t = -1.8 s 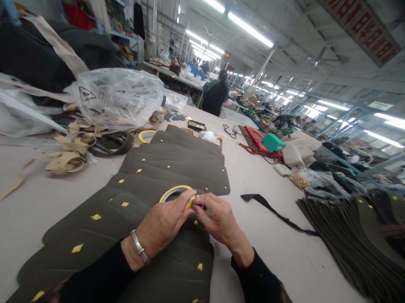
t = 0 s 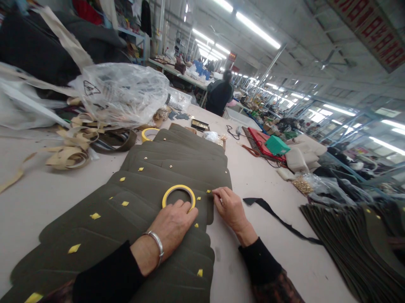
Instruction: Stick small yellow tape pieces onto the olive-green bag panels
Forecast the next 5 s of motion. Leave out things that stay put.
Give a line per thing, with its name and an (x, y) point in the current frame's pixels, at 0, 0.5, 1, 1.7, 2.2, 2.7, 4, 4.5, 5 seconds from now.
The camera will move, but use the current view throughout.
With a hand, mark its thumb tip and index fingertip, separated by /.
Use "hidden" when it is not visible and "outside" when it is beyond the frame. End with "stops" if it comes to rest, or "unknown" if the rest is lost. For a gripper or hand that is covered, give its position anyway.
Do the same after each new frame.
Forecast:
yellow tape roll: (178, 199) (179, 197) (181, 202) (180, 199) (171, 191) (175, 181) (173, 186) (172, 185) (122, 165)
stack of olive-green bag panels: (127, 240) (127, 240) (127, 240) (127, 240) (127, 240) (129, 239) (132, 239) (127, 239) (142, 250)
left hand: (187, 216)/(190, 220) (186, 216)/(190, 218) (194, 214)/(198, 196) (196, 216)/(196, 221) (187, 203)/(189, 200) (185, 195)/(188, 195) (188, 204)/(188, 207) (184, 203)/(189, 204) (140, 183)/(148, 154)
right hand: (216, 194)/(211, 195) (210, 190)/(206, 194) (206, 215)/(200, 211) (204, 215)/(201, 219) (211, 198)/(211, 200) (208, 210)/(206, 216) (213, 218)/(209, 221) (208, 213)/(208, 221) (219, 201)/(213, 202)

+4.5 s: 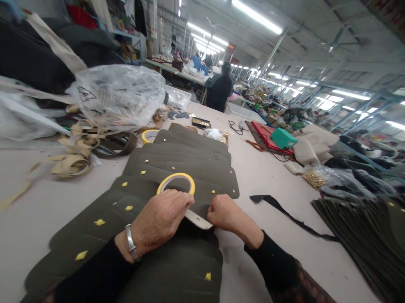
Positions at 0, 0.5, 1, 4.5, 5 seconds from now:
yellow tape roll: (176, 187) (124, 170) outside outside outside
stack of olive-green bag panels: (133, 244) (145, 259) (115, 298) outside outside
left hand: (189, 205)/(194, 206) (141, 189)/(147, 157) outside unknown
right hand: (215, 214)/(215, 222) (225, 201)/(220, 202) (184, 179)/(186, 177) outside unknown

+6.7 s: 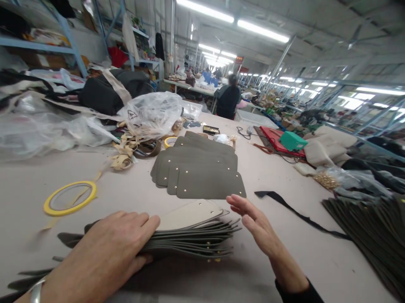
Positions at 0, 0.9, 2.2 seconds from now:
stack of olive-green bag panels: (139, 244) (148, 222) (148, 224)
left hand: (141, 250)/(153, 240) (140, 226)/(164, 204) (139, 231)/(175, 202)
right hand: (241, 214)/(231, 196) (233, 204)/(213, 195) (225, 203)/(219, 204)

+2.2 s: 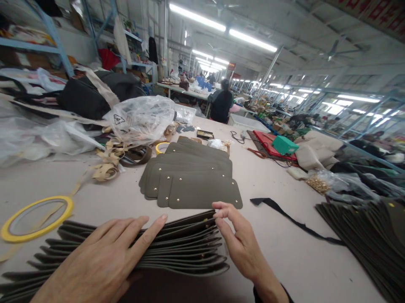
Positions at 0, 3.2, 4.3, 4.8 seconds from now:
stack of olive-green bag panels: (130, 251) (140, 250) (143, 251) (140, 249)
right hand: (220, 219)/(214, 220) (214, 233)/(205, 232) (203, 229)/(198, 228) (234, 228)/(209, 209)

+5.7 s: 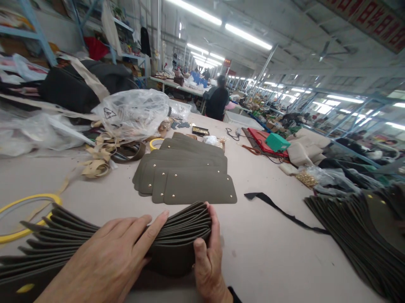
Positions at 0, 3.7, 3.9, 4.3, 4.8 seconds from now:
stack of olive-green bag panels: (114, 251) (118, 258) (129, 254) (118, 254) (123, 255)
right hand: (202, 240)/(212, 208) (196, 258)/(202, 225) (196, 252)/(202, 223) (211, 250)/(229, 209) (228, 254)/(222, 248)

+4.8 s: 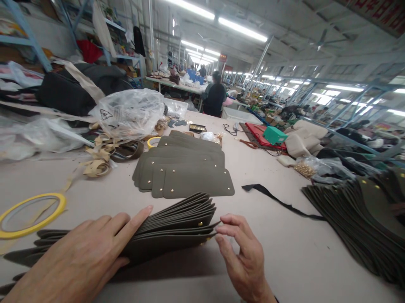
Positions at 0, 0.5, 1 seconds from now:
right hand: (222, 237)/(216, 232) (208, 237)/(206, 221) (214, 232)/(209, 235)

